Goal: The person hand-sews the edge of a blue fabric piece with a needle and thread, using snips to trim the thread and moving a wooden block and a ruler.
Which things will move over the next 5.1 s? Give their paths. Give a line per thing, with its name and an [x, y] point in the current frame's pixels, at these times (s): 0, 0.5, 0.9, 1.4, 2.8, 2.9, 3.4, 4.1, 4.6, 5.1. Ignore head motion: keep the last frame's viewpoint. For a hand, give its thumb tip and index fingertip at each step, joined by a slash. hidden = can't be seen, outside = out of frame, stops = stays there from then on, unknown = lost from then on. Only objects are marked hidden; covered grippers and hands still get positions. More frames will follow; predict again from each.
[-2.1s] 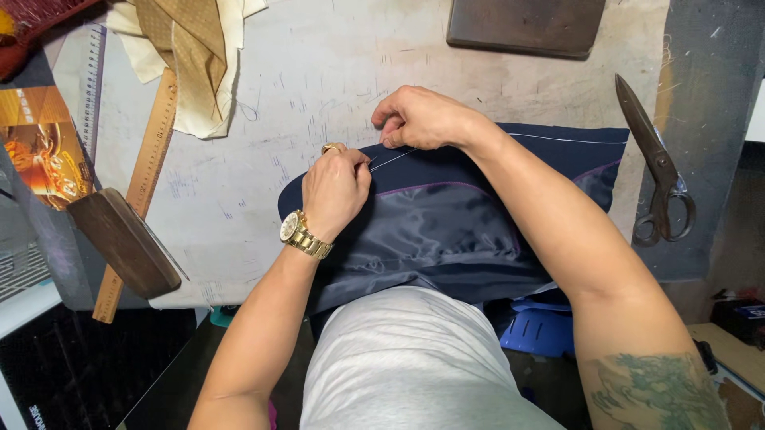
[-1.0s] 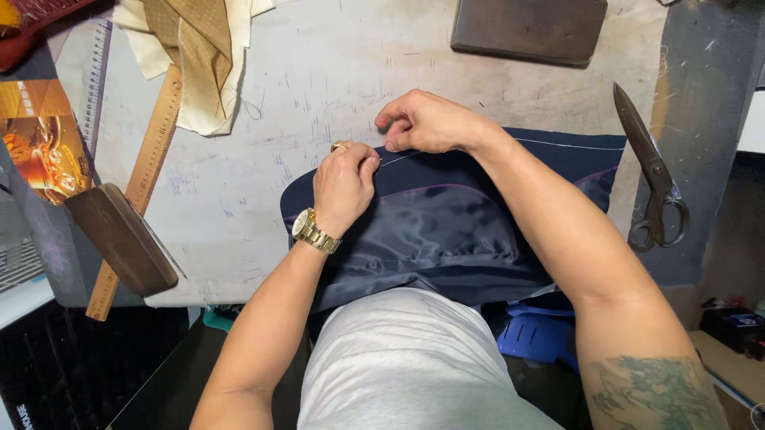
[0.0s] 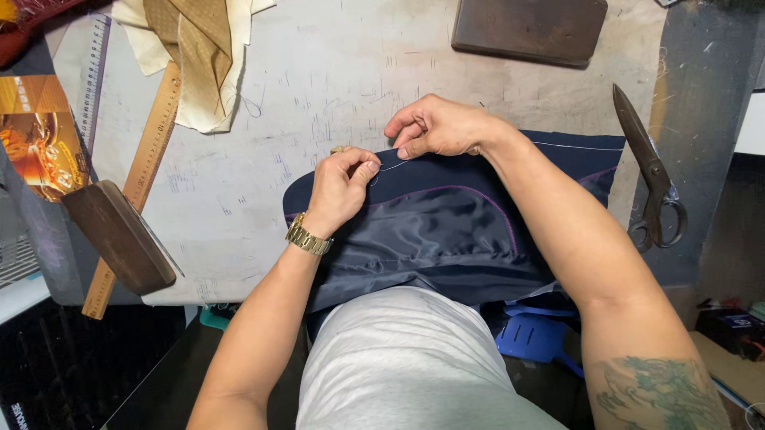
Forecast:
sewing needle: [382, 152] [382, 153] hidden hidden [397, 147] [394, 145] hidden hidden hidden hidden
left hand: [377, 160]/[380, 165] [376, 163]/[380, 168] [375, 163]/[378, 168] [378, 161]/[381, 168] [391, 157]/[394, 164] [382, 150]/[384, 156] [354, 137]/[359, 141] [235, 208]/[242, 203] [205, 241]/[213, 239] [189, 353]/[195, 344]
right hand: [403, 158]/[386, 143] [403, 160]/[386, 143] [403, 161]/[388, 144] [403, 162]/[390, 145] [402, 157]/[397, 142] [399, 147]/[394, 136] [385, 148]/[387, 130] [377, 148]/[383, 133] [379, 171]/[380, 165] [339, 369]/[335, 375]

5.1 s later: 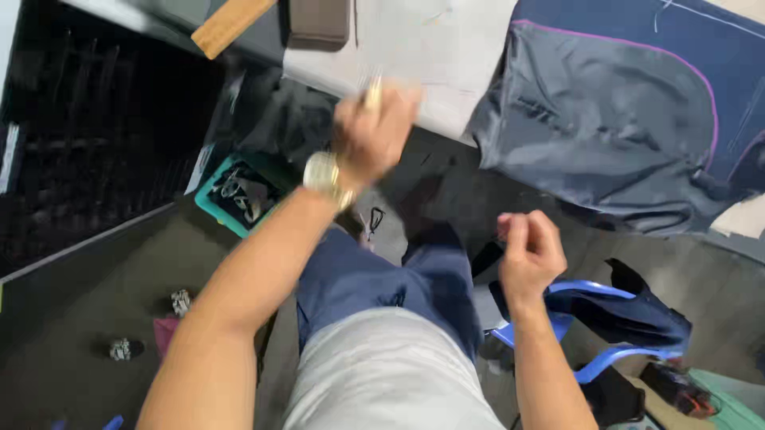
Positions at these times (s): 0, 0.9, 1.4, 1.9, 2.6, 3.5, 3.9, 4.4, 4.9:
red thread snips: hidden hidden [427, 127] outside outside outside outside outside outside
left hand: [409, 98]/[411, 95] [414, 120]/[411, 124] [423, 131]/[426, 133] outside outside outside outside outside outside
right hand: [521, 217]/[508, 224] [411, 157]/[413, 151] [451, 117]/[447, 120] outside unknown

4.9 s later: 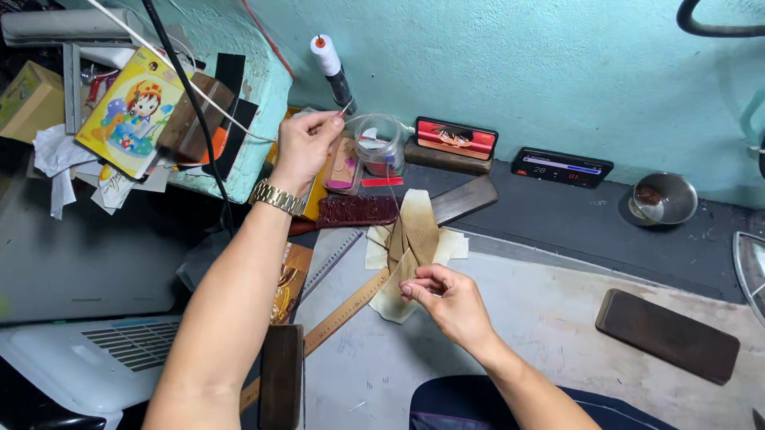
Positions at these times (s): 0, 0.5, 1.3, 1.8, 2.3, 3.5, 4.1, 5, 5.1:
navy fabric piece with satin lining: [496, 406] [496, 406] [496, 406] [496, 406] [496, 406] [496, 406] [496, 406] outside outside
red thread snips: [339, 115] [386, 306] [369, 317] stops
length of white thread: [396, 209] [443, 296] outside outside outside outside outside outside outside
left hand: [339, 120]/[338, 113] [396, 331]/[405, 322] outside outside outside [543, 411]/[536, 411] [547, 411]/[540, 410] [541, 397]/[541, 397] [541, 400]/[543, 398]
right hand: [400, 290]/[408, 275] [449, 342]/[464, 333] outside outside outside [546, 416]/[552, 398] [541, 418]/[549, 396] [552, 407]/[558, 392] [550, 408]/[557, 393]

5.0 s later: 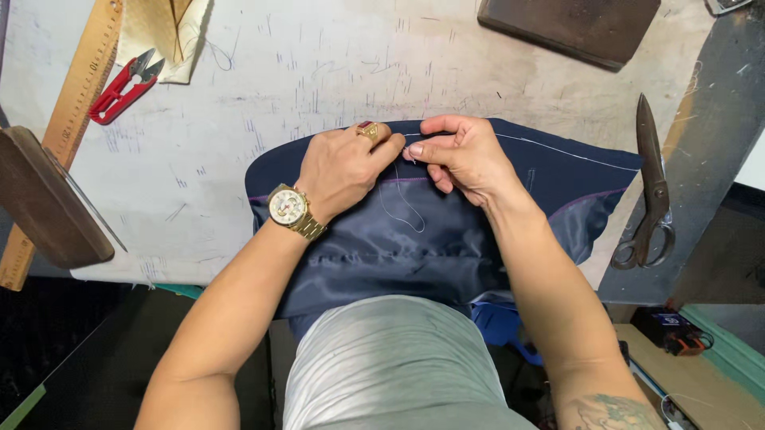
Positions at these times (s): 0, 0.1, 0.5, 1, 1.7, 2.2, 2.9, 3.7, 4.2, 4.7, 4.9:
navy fabric piece with satin lining: [433, 217] [433, 218] [433, 218] [432, 217] [432, 215] [459, 227] [456, 230] [450, 225] stops
length of white thread: [408, 205] [408, 205] [408, 206] [408, 206] [404, 193] [476, 173] [463, 185] [453, 197] [435, 218] stops
left hand: [392, 143]/[395, 142] [394, 145]/[399, 144] [394, 150]/[398, 148] [393, 151]/[394, 149] [398, 134]/[396, 134] [463, 173]/[467, 171] [454, 189]/[458, 184] [442, 195]/[445, 193] [429, 189]/[439, 186] [423, 182]/[428, 188] [428, 183]/[430, 186]
right hand: [412, 152]/[422, 133] [411, 154]/[422, 134] [412, 157]/[424, 138] [409, 163]/[420, 142] [418, 145]/[431, 129] [488, 170]/[504, 167] [478, 188]/[495, 186] [456, 204]/[450, 202] [442, 198]/[454, 200] [433, 194]/[453, 211] [435, 193]/[455, 210]

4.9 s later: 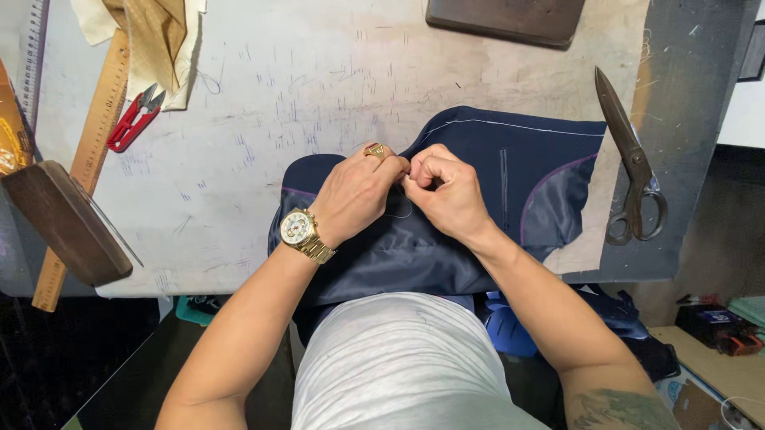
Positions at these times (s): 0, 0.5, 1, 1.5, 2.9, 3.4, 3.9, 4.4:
navy fabric piece with satin lining: [436, 213] [436, 211] [434, 213] [419, 210] stops
length of white thread: [404, 205] [399, 204] [396, 191] [390, 189] [332, 185] [284, 163] [261, 173] [247, 187]
left hand: [395, 171]/[397, 173] [394, 163]/[390, 167] [365, 156]/[368, 148] [363, 186]/[359, 189] [319, 161]/[327, 166] [256, 158]/[255, 178] [219, 192]/[223, 196] [152, 210]/[159, 210]
right hand: [405, 181]/[423, 193] [405, 165]/[414, 189] [407, 164]/[424, 147] [406, 131]/[410, 121] [350, 201]/[355, 197] [360, 158]/[365, 140] [276, 187]/[270, 172] [177, 231]/[153, 219]

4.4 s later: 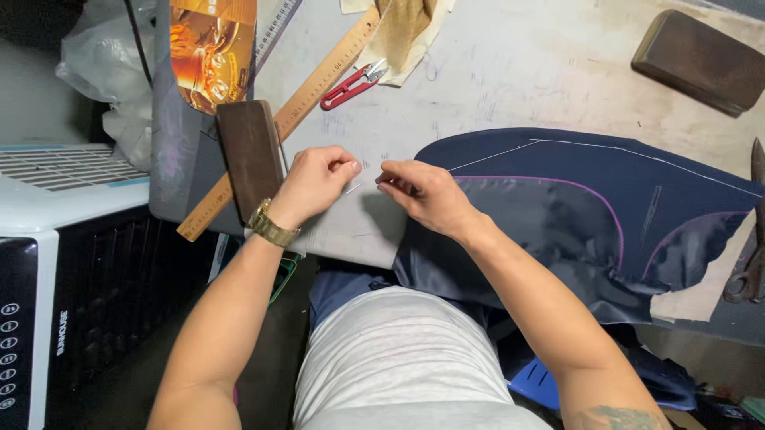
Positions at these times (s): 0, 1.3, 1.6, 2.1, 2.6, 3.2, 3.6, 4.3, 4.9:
sewing needle: [350, 190] [387, 191] [405, 193] [363, 196] [392, 224] [403, 224] [403, 224] [403, 150] [420, 142]
length of white thread: [460, 165] [509, 164] [510, 158] [494, 163] [503, 165] [500, 162] [498, 162] [451, 163] [474, 140]
left hand: [356, 166]/[358, 168] [380, 176]/[381, 169] [404, 187]/[396, 186] [360, 184]/[353, 185] [394, 221]/[384, 222] [406, 226]/[399, 225] [407, 226]/[400, 225] [402, 137]/[392, 144] [427, 135]/[425, 136]
right hand: [384, 189]/[375, 172] [423, 189]/[445, 156] [417, 189]/[432, 160] [392, 203]/[403, 172] [400, 217]/[419, 167] [413, 222]/[431, 177] [411, 224]/[429, 179] [457, 192]/[470, 192] [576, 150]/[592, 142]

